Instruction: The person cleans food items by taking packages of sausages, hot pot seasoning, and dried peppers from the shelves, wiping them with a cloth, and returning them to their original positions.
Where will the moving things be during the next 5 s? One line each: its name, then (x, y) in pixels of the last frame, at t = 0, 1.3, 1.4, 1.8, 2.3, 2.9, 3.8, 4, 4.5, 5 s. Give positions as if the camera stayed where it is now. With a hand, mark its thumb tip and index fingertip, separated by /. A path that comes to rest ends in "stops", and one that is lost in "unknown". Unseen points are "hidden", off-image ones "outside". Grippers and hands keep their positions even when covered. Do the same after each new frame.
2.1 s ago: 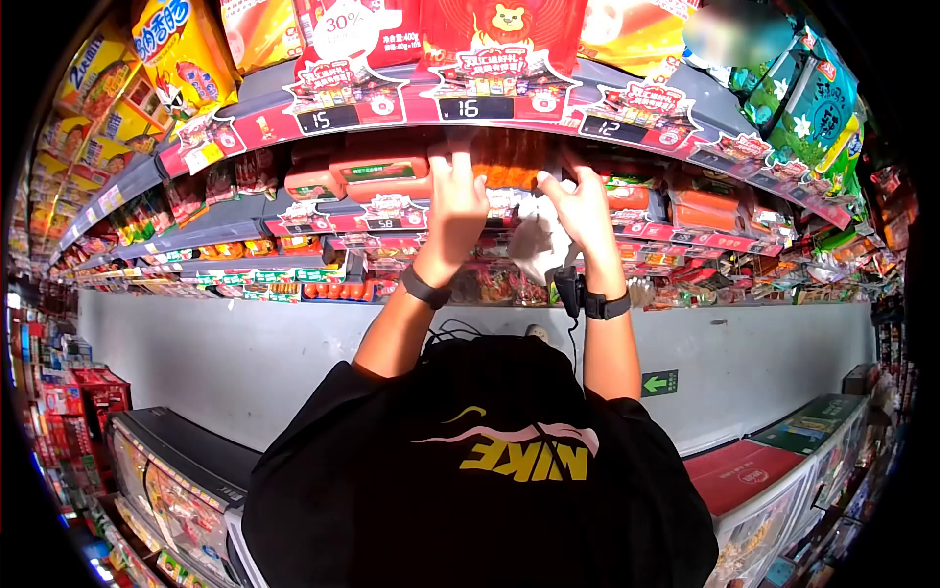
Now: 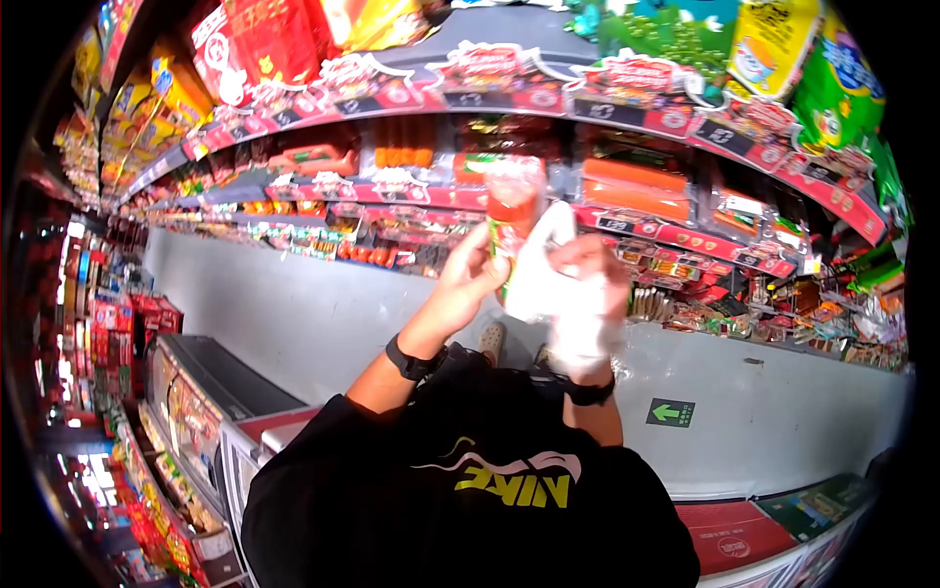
white cloth: (558, 287) (286, 335) (305, 329) (322, 319) (315, 313) (316, 323) (311, 351) (301, 357) (282, 358) (297, 348)
short pink sausage with green label: (513, 220) (303, 308) (301, 313) (256, 290) (270, 306) (255, 295) (247, 316) (250, 332) (234, 327) (257, 306)
left hand: (510, 258)/(515, 217) (327, 348)/(330, 310) (326, 343)/(327, 304) (284, 321)/(286, 285) (286, 325)/(296, 292) (278, 307)/(291, 287) (268, 320)/(287, 299) (264, 339)/(278, 312) (237, 328)/(271, 293) (251, 297)/(286, 266)
right hand: (587, 274)/(571, 276) (291, 330)/(285, 315) (305, 310)/(318, 286) (316, 330)/(329, 304) (305, 320)/(324, 288) (310, 349)/(317, 316) (309, 355)/(308, 339) (299, 356)/(293, 338) (288, 360)/(277, 350) (302, 354)/(284, 345)

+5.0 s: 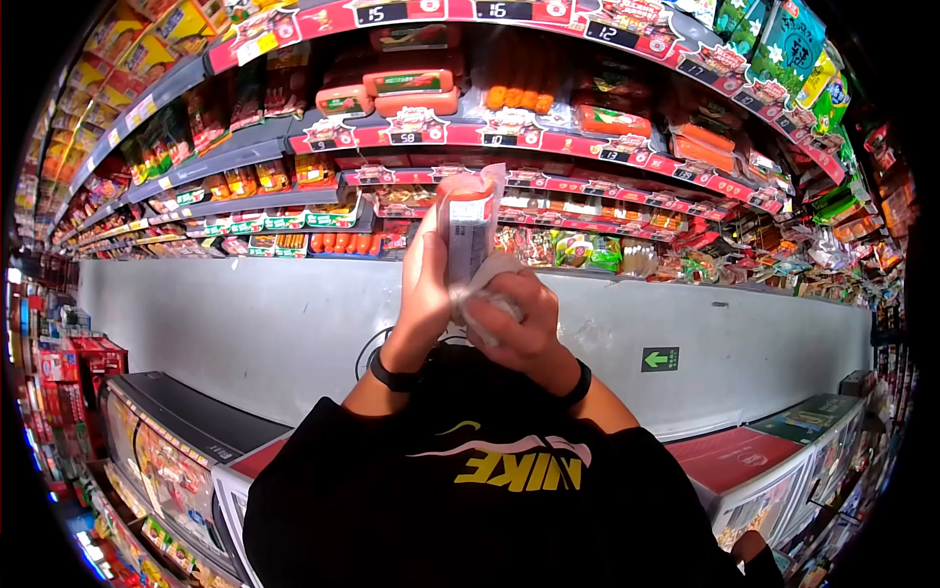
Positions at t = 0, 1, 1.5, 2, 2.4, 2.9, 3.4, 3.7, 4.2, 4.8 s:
white cloth: (488, 297) (693, 197) (711, 197) (719, 201) (728, 211) (732, 223) (742, 233) (749, 237) (729, 264) (720, 322)
short pink sausage with green label: (468, 228) (649, 119) (630, 103) (616, 98) stops
long orange-red sausage with green label: hidden hidden hidden hidden hidden hidden (739, 134) (740, 198) (725, 233) (691, 304)
left hand: (433, 222)/(462, 185) (651, 134)/(655, 102) (635, 109)/(629, 88) (711, 124)/(704, 104) (716, 105)/(709, 86) (721, 100)/(721, 78) (721, 137)/(734, 116) (729, 212)/(727, 181) (726, 234)/(722, 219) (694, 321)/(691, 291)
right hand: (478, 310)/(483, 291) (686, 202)/(696, 183) (705, 196)/(715, 182) (713, 200)/(726, 187) (722, 209)/(735, 197) (727, 222)/(740, 211) (737, 230)/(750, 220) (751, 238)/(765, 224) (709, 300)/(729, 265) (701, 362)/(709, 335)

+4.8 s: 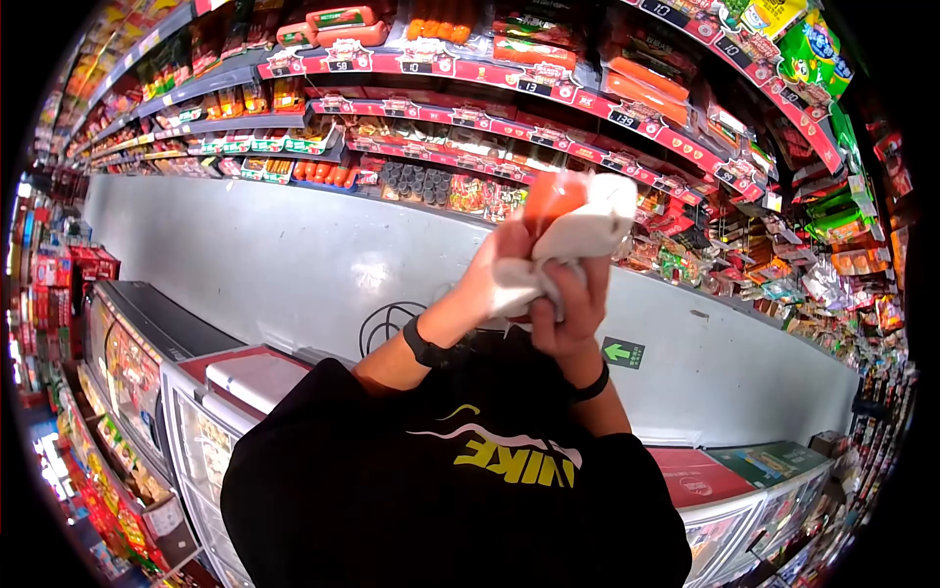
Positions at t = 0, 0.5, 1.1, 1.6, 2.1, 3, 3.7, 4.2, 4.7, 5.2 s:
white cloth: (573, 243) (716, 251) (713, 281) (712, 164) (625, 169) (604, 136) (658, 104) (666, 96) (681, 110) (699, 165)
long orange-red sausage with green label: (546, 220) (674, 244) (694, 226) (666, 177) (604, 170) (573, 158) (604, 101) (606, 54) (595, 56) (571, 104)
long orange-red sausage with dark green label: hidden hidden hidden hidden hidden hidden (655, 53) (655, 66) (658, 64) (657, 132)
left hand: (541, 238)/(556, 209) (666, 232)/(678, 210) (713, 241)/(692, 209) (689, 204)/(669, 141) (608, 186)/(604, 132) (589, 150)/(589, 147) (609, 113)/(614, 96) (623, 51)/(610, 34) (602, 51)/(609, 41) (554, 93)/(591, 99)
right hand: (539, 291)/(552, 254) (723, 278)/(720, 251) (714, 290)/(714, 280) (700, 203)/(705, 169) (635, 174)/(655, 145) (606, 132)/(614, 112) (672, 75)/(689, 68) (679, 61)/(693, 68) (692, 83)/(706, 75) (702, 131)/(689, 106)

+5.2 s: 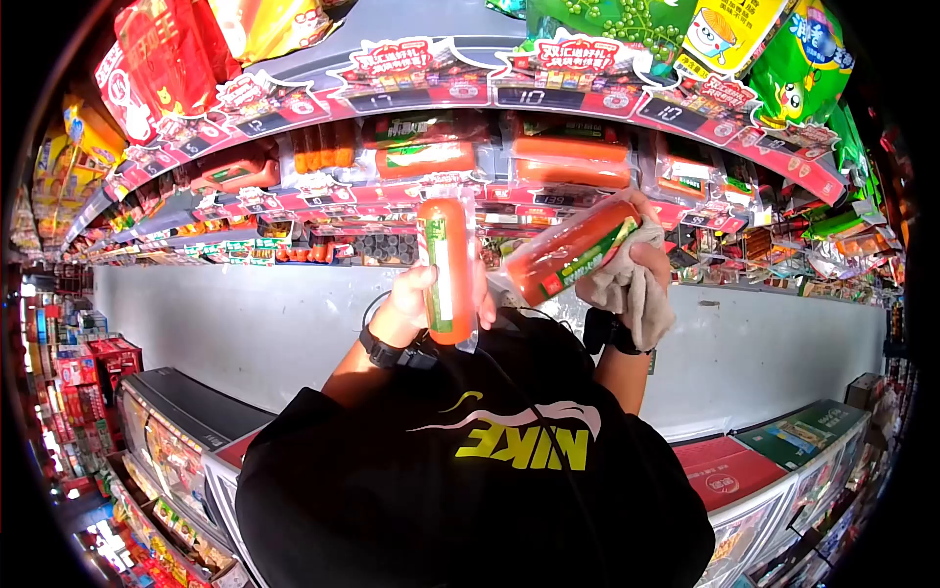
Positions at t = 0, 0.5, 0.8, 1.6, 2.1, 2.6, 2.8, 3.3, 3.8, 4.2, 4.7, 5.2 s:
white cloth: (632, 282) (546, 322) (476, 352) (411, 297) (369, 324) (438, 334) (462, 330) (475, 323) (476, 352) (429, 328) (425, 360) (444, 358)
long orange-red sausage with green label: (446, 269) (440, 316) (397, 333) (364, 352) (341, 355) (377, 333) (383, 325) (357, 334) (362, 335) (380, 335) (375, 322) (373, 310)
long orange-red sausage with dark green label: (573, 250) (495, 320) (443, 337) (409, 357) (392, 369) (431, 322) (446, 312) (421, 320) (415, 314) (431, 334) (423, 301) (418, 295)
left hand: (420, 269)/(476, 242) (429, 327)/(472, 274) (380, 336)/(430, 298) (347, 350)/(401, 312) (313, 349)/(378, 284) (347, 315)/(391, 280) (365, 310)/(392, 272) (319, 309)/(386, 263) (324, 314)/(388, 273) (347, 313)/(405, 279) (343, 288)/(409, 263) (340, 282)/(395, 253)
right hand: (634, 238)/(620, 186) (530, 283)/(534, 223) (461, 364)/(495, 292) (400, 297)/(398, 277) (392, 399)/(364, 392) (423, 418)/(425, 363) (439, 420)/(469, 343) (462, 366)/(485, 315) (479, 379)/(484, 322) (422, 354)/(412, 314) (442, 384)/(418, 386) (456, 376)/(439, 372)

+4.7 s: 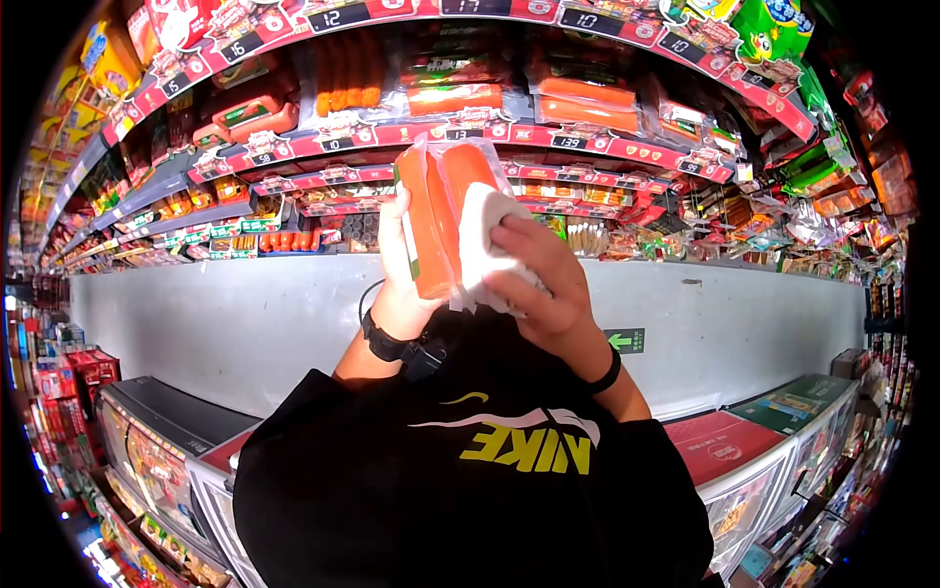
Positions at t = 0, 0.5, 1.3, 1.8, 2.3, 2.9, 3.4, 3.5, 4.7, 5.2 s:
white cloth: (492, 247) (502, 256) (582, 235) (592, 202) (585, 127) (612, 144) (616, 148) (626, 150) (579, 109) (599, 131)
long orange-red sausage with green label: (426, 223) (417, 219) (501, 162) (509, 124) (539, 93) (572, 61) hidden hidden hidden hidden
long orange-red sausage with dark green label: (473, 206) (462, 206) (539, 160) (598, 116) (611, 80) hidden hidden hidden hidden hidden
left hand: (396, 183)/(463, 163) (385, 187)/(443, 161) (498, 136)/(504, 120) (500, 93)/(511, 84) (567, 70)/(536, 41) (585, 53)/(571, 39) (621, 34)/(613, 30) (612, 37)/(605, 32) (548, 90)/(539, 82) (549, 101)/(536, 85)
right hand: (503, 282)/(491, 268) (511, 281)/(503, 265) (556, 190)/(551, 159) (614, 121)/(586, 109) (603, 72)/(598, 81) (627, 94)/(617, 96) (653, 99)/(632, 96) (664, 99)/(641, 94) (574, 104)/(578, 80) (589, 129)/(600, 109)

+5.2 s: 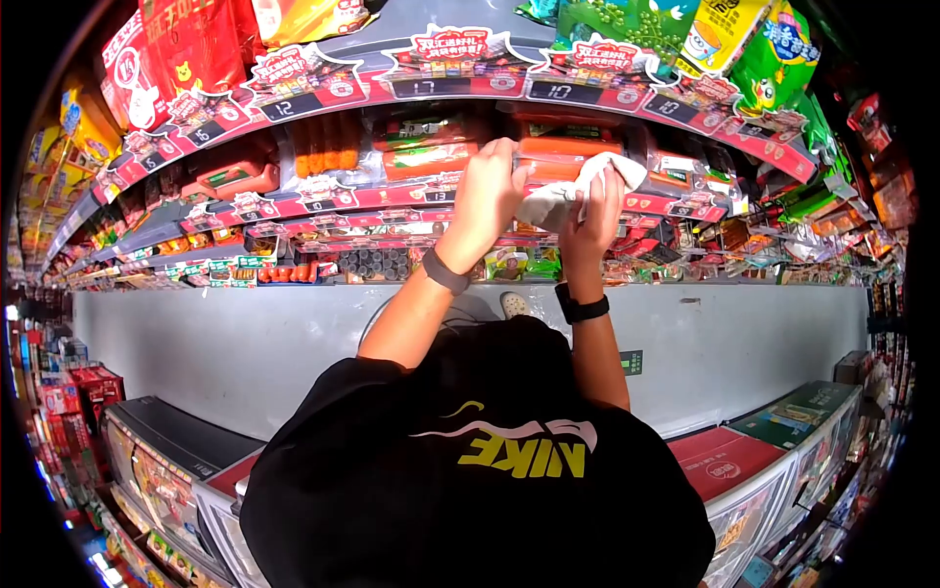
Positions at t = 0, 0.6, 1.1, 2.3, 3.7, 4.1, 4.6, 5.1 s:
white cloth: (580, 191) (548, 203) (618, 291) (705, 282) (594, 402) (688, 372) (703, 347) (708, 330)
small pink ham pack: hidden (675, 161) (675, 161) (686, 177) (567, 388) (652, 362) (678, 336) (694, 317)
left hand: (527, 163)/(514, 145) (524, 164)/(514, 143) (630, 206)/(641, 199) (700, 190)/(712, 151) (566, 391)/(576, 339) (671, 355)/(669, 320) (691, 332)/(685, 294) (700, 314)/(700, 281)
right hand: (571, 189)/(582, 168) (549, 218)/(544, 196) (661, 269)/(659, 256) (729, 258)/(723, 249) (589, 396)/(600, 379) (678, 371)/(691, 359) (702, 335)/(712, 316) (715, 305)/(718, 285)

